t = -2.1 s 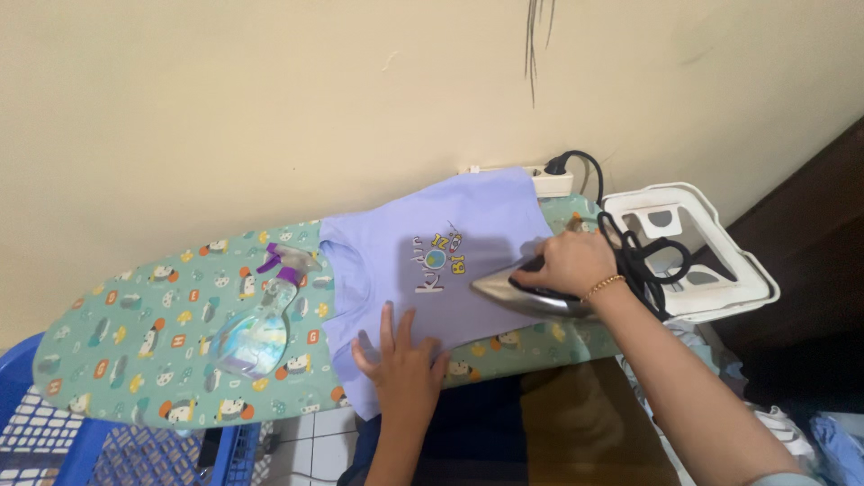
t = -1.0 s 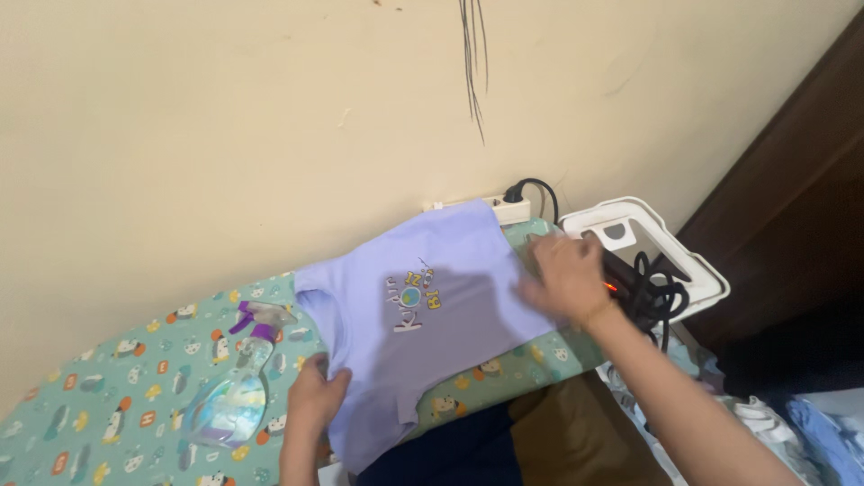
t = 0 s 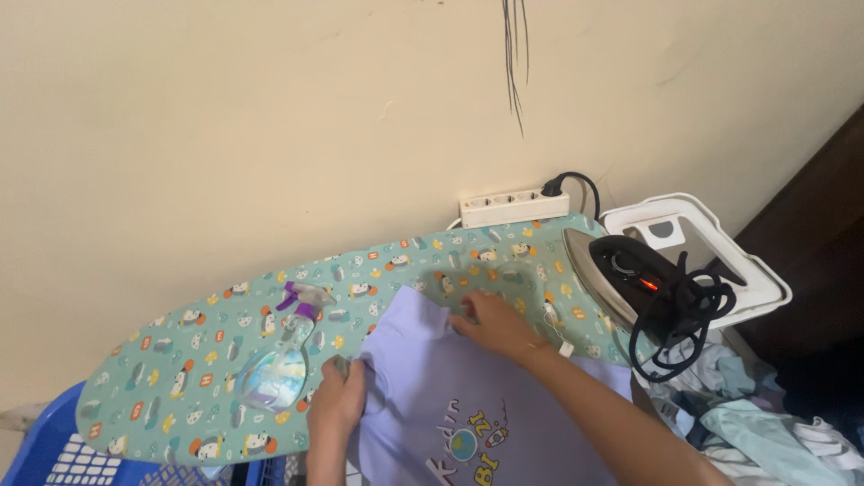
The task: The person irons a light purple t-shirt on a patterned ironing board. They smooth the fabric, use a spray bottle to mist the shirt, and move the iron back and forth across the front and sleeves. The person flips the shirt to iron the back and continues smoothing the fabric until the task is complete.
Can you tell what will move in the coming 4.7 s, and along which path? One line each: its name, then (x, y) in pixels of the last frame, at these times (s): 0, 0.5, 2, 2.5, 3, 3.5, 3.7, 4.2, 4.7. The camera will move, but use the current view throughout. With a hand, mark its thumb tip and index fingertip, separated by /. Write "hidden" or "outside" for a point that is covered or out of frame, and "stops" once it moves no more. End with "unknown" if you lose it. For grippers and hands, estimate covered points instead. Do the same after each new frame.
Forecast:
black and silver iron: (630, 283) (630, 283) (543, 281) (553, 283) (560, 285) (526, 281) (467, 283) (417, 291) (423, 297)
clear spray bottle with purple trigger: (279, 367) (279, 367) (263, 364) (320, 396) (317, 410) (288, 402) (286, 390) (280, 384) (289, 387)
left hand: (358, 361)/(332, 360) (364, 336)/(356, 324) (322, 310)/(276, 288) (346, 295)/(359, 302) (347, 314)/(348, 341) (332, 318)/(315, 344) (325, 310)/(296, 312) (350, 316)/(314, 302) (358, 348)/(354, 359)
right hand: (452, 320)/(464, 305) (451, 301)/(456, 292) (526, 267)/(560, 256) (527, 267)/(559, 258) (526, 268)/(560, 260) (509, 266)/(538, 253) (450, 284)/(468, 261) (401, 297)/(428, 280) (417, 311)/(438, 293)

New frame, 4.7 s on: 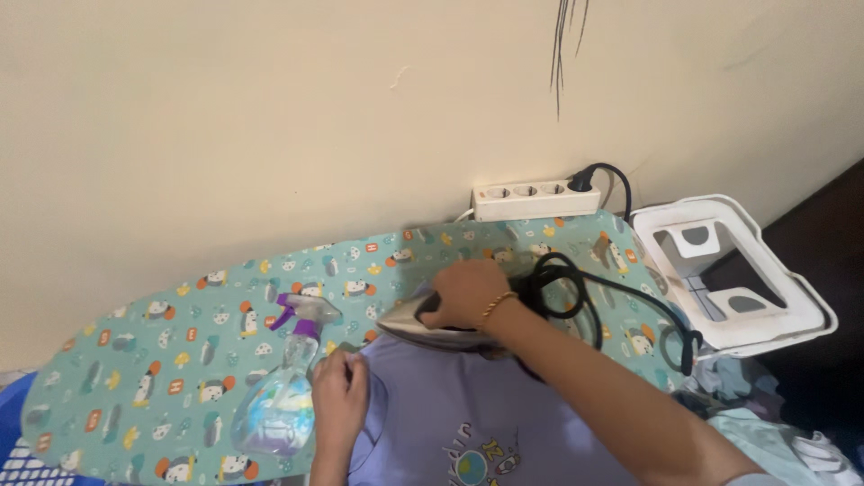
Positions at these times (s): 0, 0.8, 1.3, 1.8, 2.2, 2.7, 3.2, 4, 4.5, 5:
light purple t-shirt: (473, 425) (482, 426) (471, 430) (472, 430) (470, 432) (470, 431) (473, 433) (488, 430) (497, 426) (512, 415)
black and silver iron: (450, 321) (465, 332) (449, 341) (447, 340) (448, 342) (452, 343) (462, 326) (561, 302) (694, 364) (694, 364)
left hand: (359, 358)/(354, 368) (358, 360)/(346, 360) (356, 361)/(348, 366) (359, 363)/(351, 367) (359, 363)/(351, 368) (360, 363)/(352, 371) (359, 364)/(350, 371) (366, 359)/(357, 361) (412, 381)/(407, 369) (363, 482)/(354, 431)
right hand: (429, 320)/(452, 297) (453, 327)/(465, 296) (418, 327)/(442, 301) (411, 321)/(436, 300) (410, 322)/(434, 299) (409, 319)/(435, 298) (419, 301)/(446, 287) (522, 263)/(560, 256) (468, 325)/(444, 293) (554, 315)/(549, 297)

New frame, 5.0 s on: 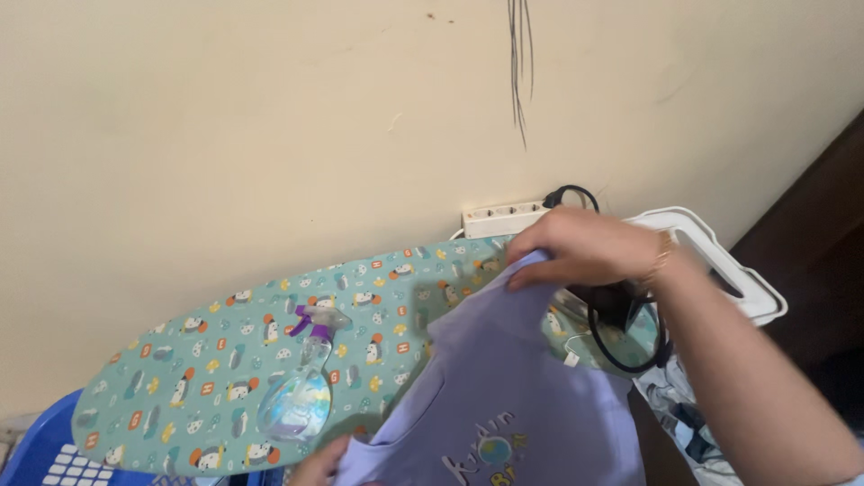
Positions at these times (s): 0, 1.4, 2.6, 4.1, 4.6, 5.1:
light purple t-shirt: (499, 398) (379, 356) (380, 351) (376, 343) (360, 335) (361, 332)
black and silver iron: (605, 294) (575, 279) (528, 348) (526, 352) (441, 361) (416, 358)
left hand: (368, 474)/(361, 428) (487, 407)/(480, 378) (485, 400)/(485, 390) (381, 430)/(387, 410) (351, 445)/(353, 433) (344, 457)/(338, 449)
right hand: (516, 288)/(514, 278) (551, 261)/(583, 241) (495, 323)/(525, 329) (502, 351)/(526, 332) (411, 366)/(437, 344) (388, 370)/(408, 345)

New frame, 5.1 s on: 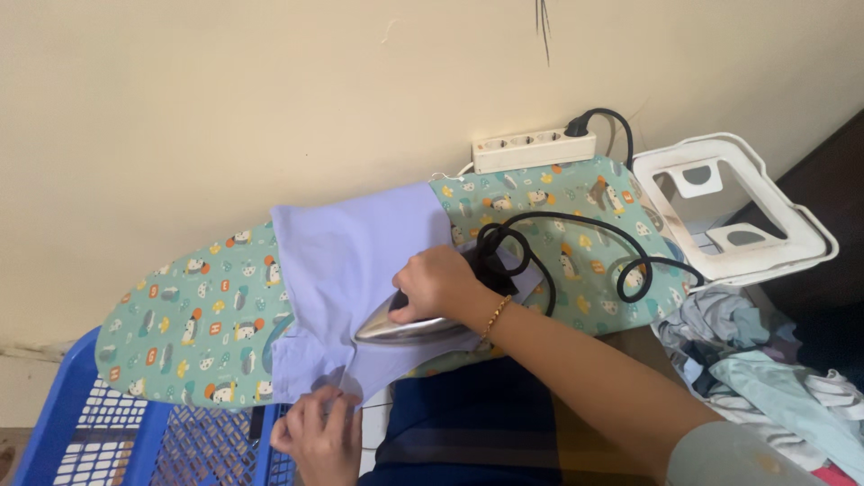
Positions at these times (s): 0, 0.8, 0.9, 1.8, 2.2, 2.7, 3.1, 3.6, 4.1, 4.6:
light purple t-shirt: (367, 283) (373, 290) (375, 292) (368, 281) (363, 277) (375, 291) (378, 290) (372, 296) (387, 352) (486, 338)
black and silver iron: (425, 313) (539, 285) (547, 305) (457, 344) (423, 348) (485, 296) (589, 250) (627, 226) (775, 227) (775, 227)
left hand: (354, 407)/(348, 400) (385, 404)/(384, 357) (384, 404)/(386, 355) (361, 389)/(328, 336) (341, 374)/(308, 329) (389, 370)/(354, 322) (483, 346)/(474, 318) (461, 331)/(457, 322) (295, 440)/(287, 412) (284, 306)/(263, 290)
right hand: (396, 323)/(417, 297) (502, 289)/(522, 265) (505, 313)/(525, 286) (397, 360)/(413, 322) (380, 363)/(398, 326) (431, 297)/(459, 272) (535, 252)/(562, 231) (565, 206)/(603, 179) (483, 304)/(460, 291) (592, 211)/(614, 200)

